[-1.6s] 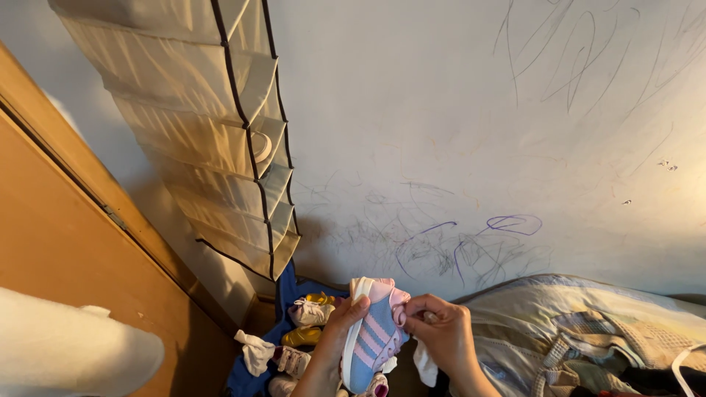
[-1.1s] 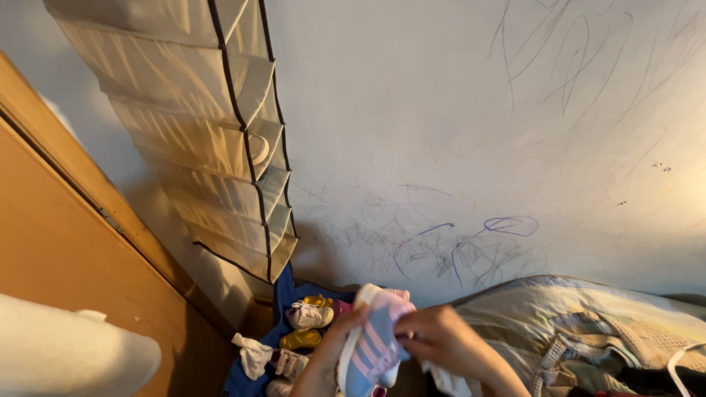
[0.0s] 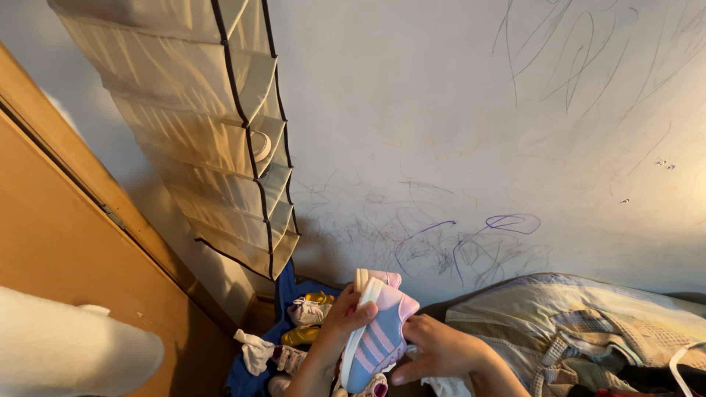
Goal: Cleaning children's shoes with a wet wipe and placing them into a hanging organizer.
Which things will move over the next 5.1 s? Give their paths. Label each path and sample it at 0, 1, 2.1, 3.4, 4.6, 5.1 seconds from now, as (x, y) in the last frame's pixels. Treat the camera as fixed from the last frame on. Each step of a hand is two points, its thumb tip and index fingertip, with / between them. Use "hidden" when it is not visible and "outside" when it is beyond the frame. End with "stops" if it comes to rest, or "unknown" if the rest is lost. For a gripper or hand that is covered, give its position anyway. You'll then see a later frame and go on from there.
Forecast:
pink and blue child's sneaker: (375, 336) (373, 334) (400, 326) (397, 353) (425, 312) (378, 322)
pink and blue child's sneaker: (377, 279) (395, 282) (362, 278) (388, 281) (351, 283) (397, 362)
white wet wipe: (446, 387) (439, 383) (434, 360) hidden (451, 339) (453, 362)
left hand: (375, 310)/(384, 295) (360, 295)/(392, 295) (391, 307)/(377, 284) (378, 313)/(378, 285) (318, 280)/(338, 265) (355, 281)/(396, 287)
right hand: (398, 382)/(381, 341) (401, 339)/(398, 323) (411, 322)/(406, 311) (400, 333)/(395, 320) (454, 297)/(462, 301) (408, 347)/(413, 314)

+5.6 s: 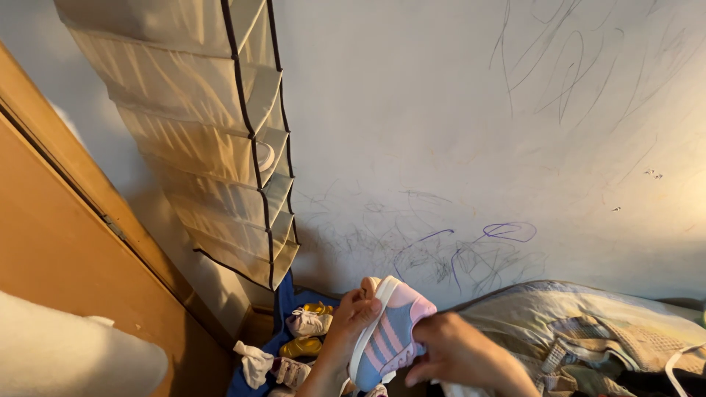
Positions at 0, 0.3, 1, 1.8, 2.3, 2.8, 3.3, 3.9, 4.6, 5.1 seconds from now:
pink and blue child's sneaker: (388, 333) (388, 324) (397, 307) (393, 335) (399, 347) (445, 305) (424, 270) (397, 224) (380, 231) (355, 211)
pink and blue child's sneaker: (370, 288) (361, 280) (346, 266) (389, 267) (386, 288) (365, 311) (381, 296) (390, 276) (372, 266) (347, 244)
white wet wipe: (461, 390) (460, 381) (426, 377) (432, 375) (437, 389) (465, 354) (447, 321) (450, 294) (453, 269) (396, 269)
left hand: (374, 302)/(376, 296) (372, 300)/(371, 304) (397, 315)/(366, 289) (373, 297)/(388, 291) (382, 298)/(381, 278) (340, 283)/(370, 284) (348, 281)/(374, 262) (355, 265)/(372, 246) (332, 266)/(354, 242) (315, 246)/(330, 234)
right hand: (413, 384)/(428, 351) (411, 374)/(408, 324) (411, 334)/(410, 305) (413, 319)/(399, 306) (424, 332)/(410, 320) (480, 309)/(464, 287) (425, 274)/(436, 268) (410, 245)/(399, 221) (412, 238)/(403, 215) (369, 228)/(370, 213)

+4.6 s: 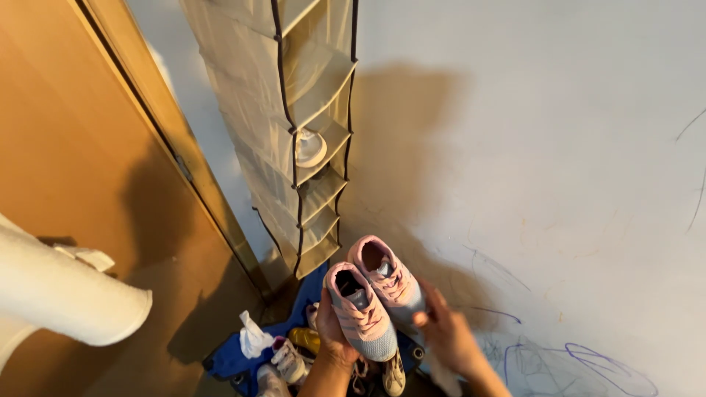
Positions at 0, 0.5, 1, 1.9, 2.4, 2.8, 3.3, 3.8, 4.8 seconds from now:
pink and blue child's sneaker: (388, 281) (375, 244) (357, 205) (344, 195) (348, 197) (361, 204) (353, 204) (346, 202) (371, 219)
pink and blue child's sneaker: (361, 312) (351, 273) (337, 254) (330, 242) (338, 273) (339, 255) (333, 238) (336, 251) (354, 275)
white wet wipe: (442, 375) (385, 330) (377, 274) (363, 251) (371, 257) (386, 267) (384, 269) (368, 260) (391, 285)
left hand: (322, 289)/(356, 277) (317, 259)/(342, 253) (345, 264)/(323, 235) (336, 252)/(313, 216) (330, 272)/(327, 259) (336, 256)/(326, 230) (336, 241)/(315, 208) (337, 249)/(329, 216) (337, 249)/(328, 231)
right hand: (416, 310)/(424, 278) (379, 271)/(394, 254) (366, 227)/(380, 213) (355, 216)/(363, 199) (363, 218)/(368, 202) (379, 228)/(385, 211) (373, 229)/(379, 210) (360, 221)/(366, 205) (389, 243)/(392, 228)

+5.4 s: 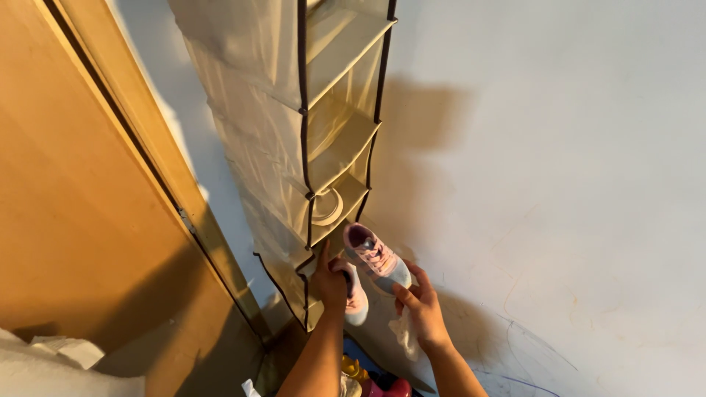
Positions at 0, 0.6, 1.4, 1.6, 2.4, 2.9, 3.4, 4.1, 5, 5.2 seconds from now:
pink and blue child's sneaker: (376, 258) (356, 258) (355, 245) (352, 247) (355, 249) (355, 249) (355, 249) (355, 249) (355, 249) (350, 254)
pink and blue child's sneaker: (352, 292) (350, 294) (366, 312) (364, 313) (359, 327) (375, 317) (355, 291) (327, 282) stops
white wet wipe: (404, 333) (372, 331) (358, 291) (359, 293) (393, 331) (405, 394) (382, 359) (358, 339) (354, 322) (365, 313)
left hand: (336, 265)/(328, 240) (336, 278)/(338, 262) (342, 288)/(345, 265) (341, 289)/(345, 267) (345, 296)/(345, 271) (351, 289)/(349, 269) (337, 279)/(348, 271) (336, 285)/(337, 278) (339, 284)/(351, 282) (343, 286)/(355, 277)
right hand: (395, 286)/(402, 264) (364, 284)/(384, 261) (352, 255)/(373, 236) (352, 256)/(369, 239) (371, 280)/(389, 250) (375, 342)/(394, 298) (354, 311)/(371, 281) (337, 300)/(349, 272) (339, 277)/(350, 263) (352, 256)/(366, 242)

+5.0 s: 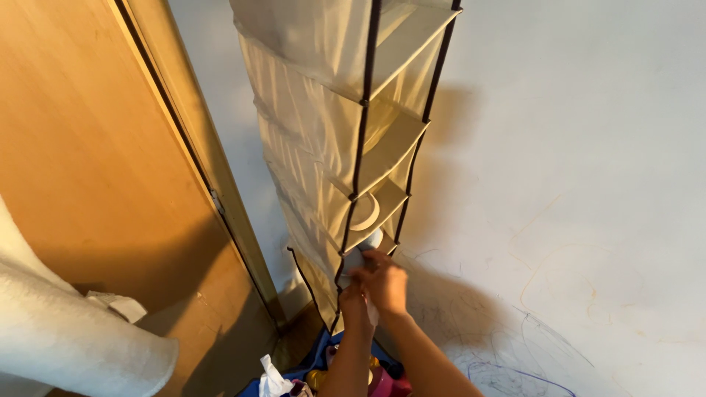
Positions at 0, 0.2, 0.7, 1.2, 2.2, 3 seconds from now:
white wet wipe: (371, 310) (382, 302) (384, 296) (391, 293) (396, 308) (428, 357)
left hand: (354, 276)/(365, 275) (359, 277)/(370, 270) (358, 278)/(370, 271) (361, 280)/(370, 273) (366, 277)/(370, 269) (438, 357)/(432, 324)
right hand: (357, 267)/(368, 253) (371, 246)/(385, 233) (362, 248)/(380, 227) (366, 256)/(383, 232) (376, 263)/(390, 229) (435, 330)/(435, 311)

